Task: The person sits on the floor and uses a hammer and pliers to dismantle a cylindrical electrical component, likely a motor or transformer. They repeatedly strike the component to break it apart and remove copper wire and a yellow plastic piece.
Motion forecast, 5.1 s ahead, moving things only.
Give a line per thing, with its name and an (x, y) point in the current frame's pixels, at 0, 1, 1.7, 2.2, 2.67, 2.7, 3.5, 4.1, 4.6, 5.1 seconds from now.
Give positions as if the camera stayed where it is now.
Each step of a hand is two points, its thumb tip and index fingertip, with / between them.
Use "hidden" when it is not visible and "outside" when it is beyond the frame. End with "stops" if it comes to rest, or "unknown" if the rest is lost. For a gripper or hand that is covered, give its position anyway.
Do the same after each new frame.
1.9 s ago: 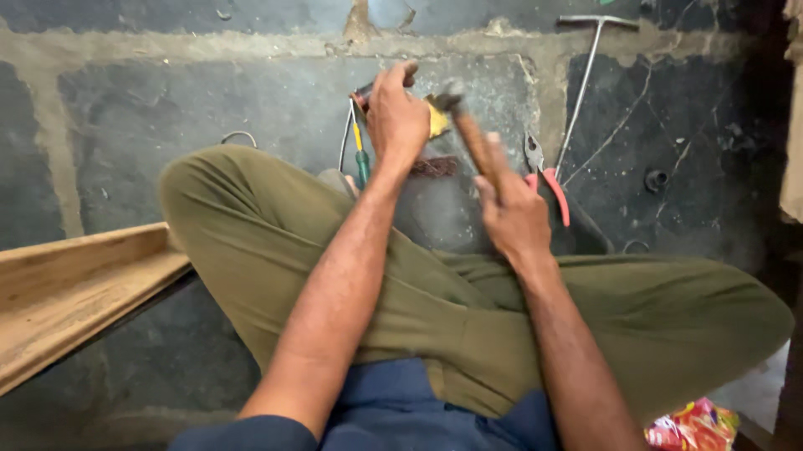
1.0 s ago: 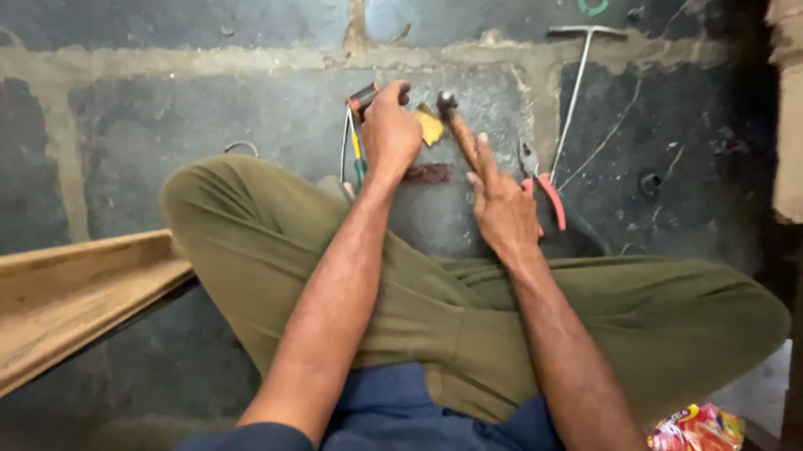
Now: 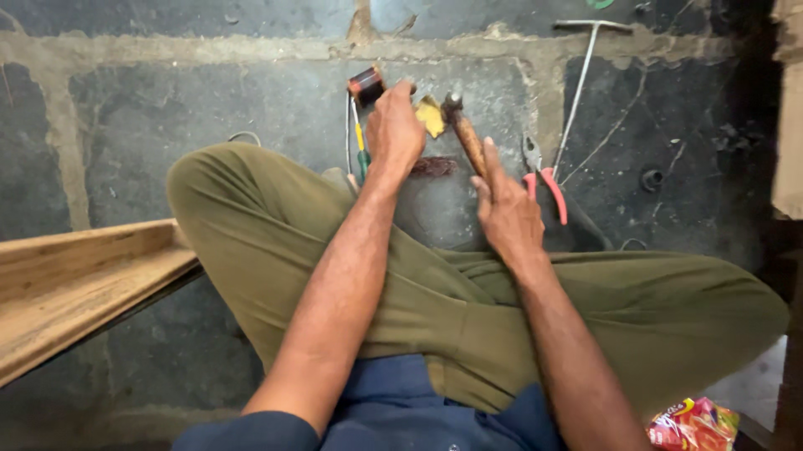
wooden-handled ball-peen hammer: (477, 154) (507, 134) (515, 146) (511, 145) (511, 145) (509, 142) (550, 127) (488, 140) (502, 129) (523, 123)
yellow plastic piece: (429, 118) (436, 116) (509, 135) (537, 129) (470, 106) (463, 105) (453, 109) stops
left hand: (414, 112)/(409, 86) (416, 125)/(432, 96) (488, 125)/(492, 122) (488, 106)/(480, 58) (462, 118)/(464, 106) (454, 113)/(457, 99) (437, 111)/(436, 106) (439, 109)/(438, 103) (433, 111)/(437, 104) (430, 114)/(433, 106)
right hand: (479, 181)/(495, 137) (501, 165)/(527, 124) (496, 171)/(539, 119) (549, 134)/(544, 129) (493, 155)/(525, 127) (490, 160)/(529, 126) (525, 148)/(562, 114) (481, 149)/(509, 109) (489, 145)/(520, 102) (502, 143)/(541, 102)

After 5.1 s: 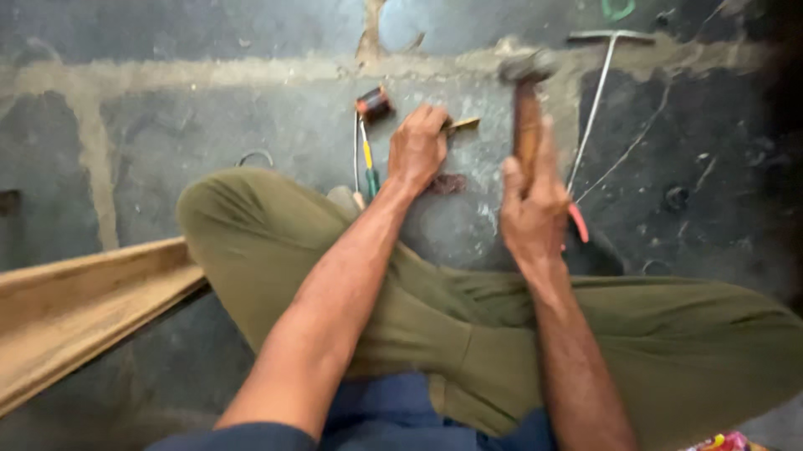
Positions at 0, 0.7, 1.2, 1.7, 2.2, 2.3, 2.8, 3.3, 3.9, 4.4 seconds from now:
wooden-handled ball-peen hammer: (528, 148) (521, 151) (498, 161) (535, 165) (530, 162) (524, 163) (498, 164) (519, 156) (495, 164) (510, 151)
left hand: (440, 131)/(442, 123) (437, 128)/(440, 122) (438, 133)/(446, 123) (455, 155)/(465, 115) (464, 140)/(463, 131) (462, 132)/(466, 124) (449, 133)/(449, 94) (453, 133)/(450, 105) (449, 131)/(454, 123) (455, 122)/(456, 116)
right hand: (509, 164)/(550, 123) (504, 161)/(538, 124) (488, 174)/(515, 136) (518, 159)/(528, 152) (514, 161)/(529, 147) (507, 162)/(532, 141) (494, 175)/(526, 132) (506, 168)/(541, 129) (489, 180)/(513, 140) (498, 167)/(531, 128)

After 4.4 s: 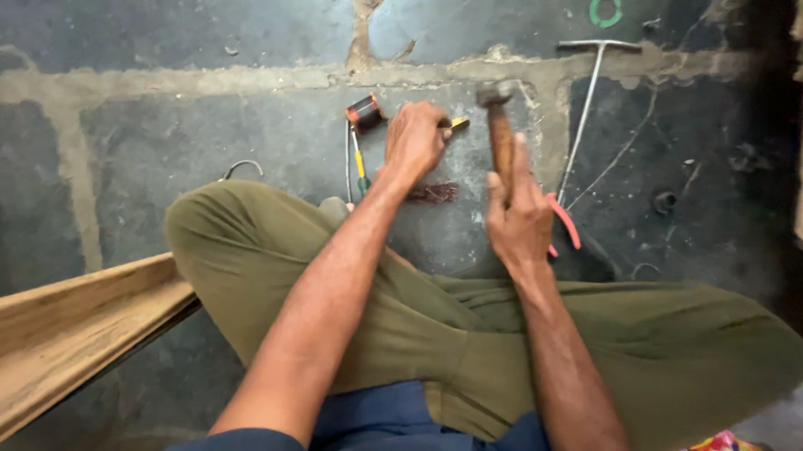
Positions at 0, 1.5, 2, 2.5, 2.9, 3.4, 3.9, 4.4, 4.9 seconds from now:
yellow plastic piece: (455, 124) (453, 117) (455, 150) (451, 130) (449, 127) (449, 128) (449, 126) (448, 122) (437, 106)
left hand: (446, 129)/(447, 123) (431, 126)/(438, 114) (434, 147)/(437, 142) (426, 135)/(433, 127) (428, 125)/(431, 124) (428, 125)/(431, 124) (425, 127)/(431, 123) (425, 124)/(430, 123) (449, 122)/(424, 107)
right hand: (490, 175)/(523, 136) (491, 172)/(521, 135) (487, 174)/(513, 136) (481, 178)/(506, 140) (485, 181)/(515, 142) (494, 178)/(530, 142) (489, 180)/(525, 144) (479, 181)/(508, 139) (490, 174)/(518, 137)

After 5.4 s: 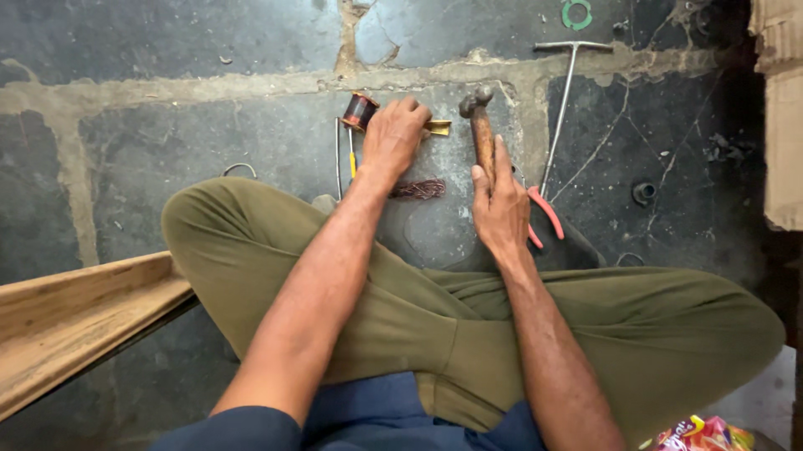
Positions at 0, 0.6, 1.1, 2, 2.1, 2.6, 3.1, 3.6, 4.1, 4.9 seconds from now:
wooden-handled ball-peen hammer: (484, 157) (473, 158) (478, 155) (479, 157) (486, 151) (481, 154) (464, 164) (484, 162) stops
yellow plastic piece: (435, 128) (443, 127) (440, 127) (439, 127) (440, 127) (436, 129) (430, 132) (440, 133) (423, 118) (478, 178)
bundle of copper wire: (419, 189) (419, 189) (419, 189) (419, 189) (419, 189) (419, 189) (419, 189) (419, 189) (454, 163) (511, 150)
left hand: (423, 130)/(425, 117) (423, 142)/(428, 136) (424, 153)/(426, 144) (427, 155)/(427, 146) (425, 153)/(428, 144) (410, 153)/(392, 88) (413, 152)/(392, 88) (427, 141)/(428, 130) (422, 135)/(417, 120) (475, 195)/(478, 187)
right hand: (477, 168)/(501, 135) (469, 170)/(494, 129) (474, 167)/(499, 125) (472, 170)/(496, 128) (476, 168)/(503, 129) (471, 171)/(492, 128) (464, 179)/(480, 137) (476, 184)/(497, 143) (467, 179)/(472, 166) (515, 161)/(516, 154)

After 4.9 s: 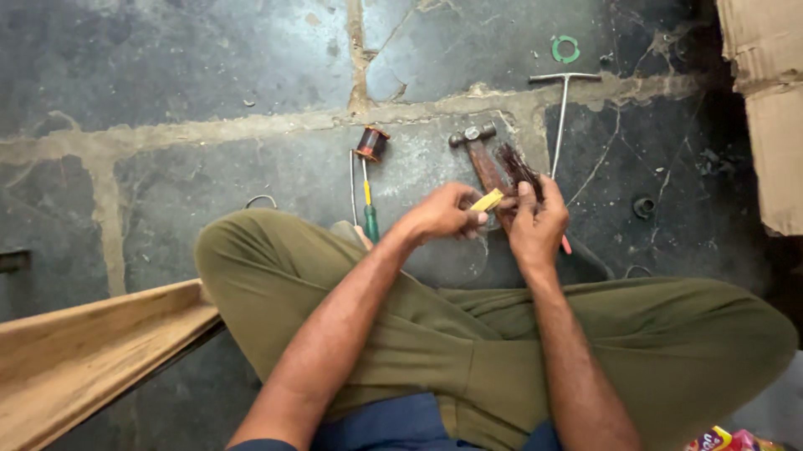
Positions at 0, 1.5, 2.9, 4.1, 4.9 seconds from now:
yellow plastic piece: (487, 202) (527, 180) (453, 204) (459, 208) (444, 203)
bundle of copper wire: (519, 173) (520, 168) (457, 201) (453, 184) (435, 199)
cylindrical copper coil spool: (371, 143) (371, 143) (368, 140) (433, 123) (427, 144)
left hand: (486, 217)/(487, 210) (489, 179)/(475, 149) (392, 152)/(352, 121) (407, 95)/(441, 110) (443, 129)/(405, 97)
right hand: (522, 183)/(522, 178) (527, 177)/(516, 177) (459, 225)/(467, 211) (455, 219)/(463, 204) (477, 206)/(498, 177)

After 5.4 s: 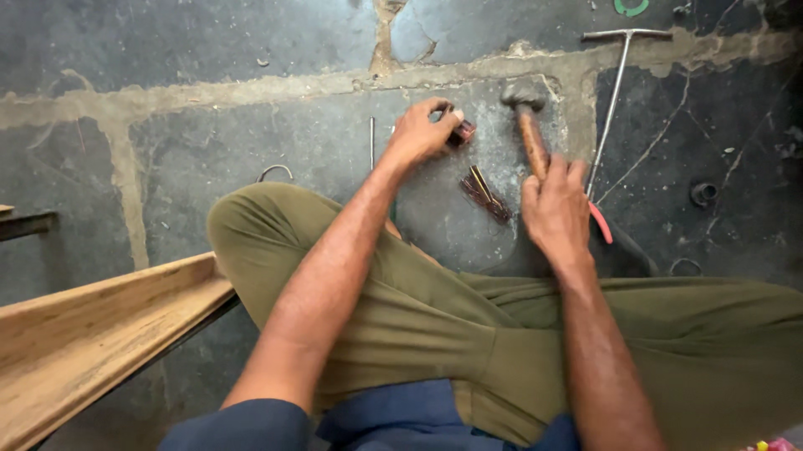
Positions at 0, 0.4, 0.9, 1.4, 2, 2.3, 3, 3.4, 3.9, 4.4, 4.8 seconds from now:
wooden-handled ball-peen hammer: (537, 158) (510, 178) (563, 163) (529, 157) (556, 141) (520, 160) (551, 139) (550, 149) (539, 160) (530, 160) (530, 169)
cylindrical copper coil spool: (454, 128) (443, 96) (470, 121) (469, 121) (464, 119) (462, 120) (464, 122) (461, 120) (474, 145) (491, 134) (503, 151)
left hand: (462, 113)/(450, 101) (455, 88)/(422, 92) (472, 129)/(459, 103) (462, 138)/(454, 117) (450, 128)/(449, 115) (447, 127)/(448, 113) (448, 128)/(449, 115) (461, 135)/(447, 102) (477, 124)/(455, 105) (479, 112)/(482, 128) (503, 146)/(513, 144)
right hand: (532, 175)/(552, 151) (493, 198)/(506, 182) (544, 180)/(568, 155) (518, 170)/(549, 131) (544, 165)/(588, 119) (514, 171)/(539, 123) (537, 167)/(580, 122) (535, 160)/(570, 120) (528, 167)/(560, 135) (523, 180)/(547, 135) (516, 168)/(525, 156)

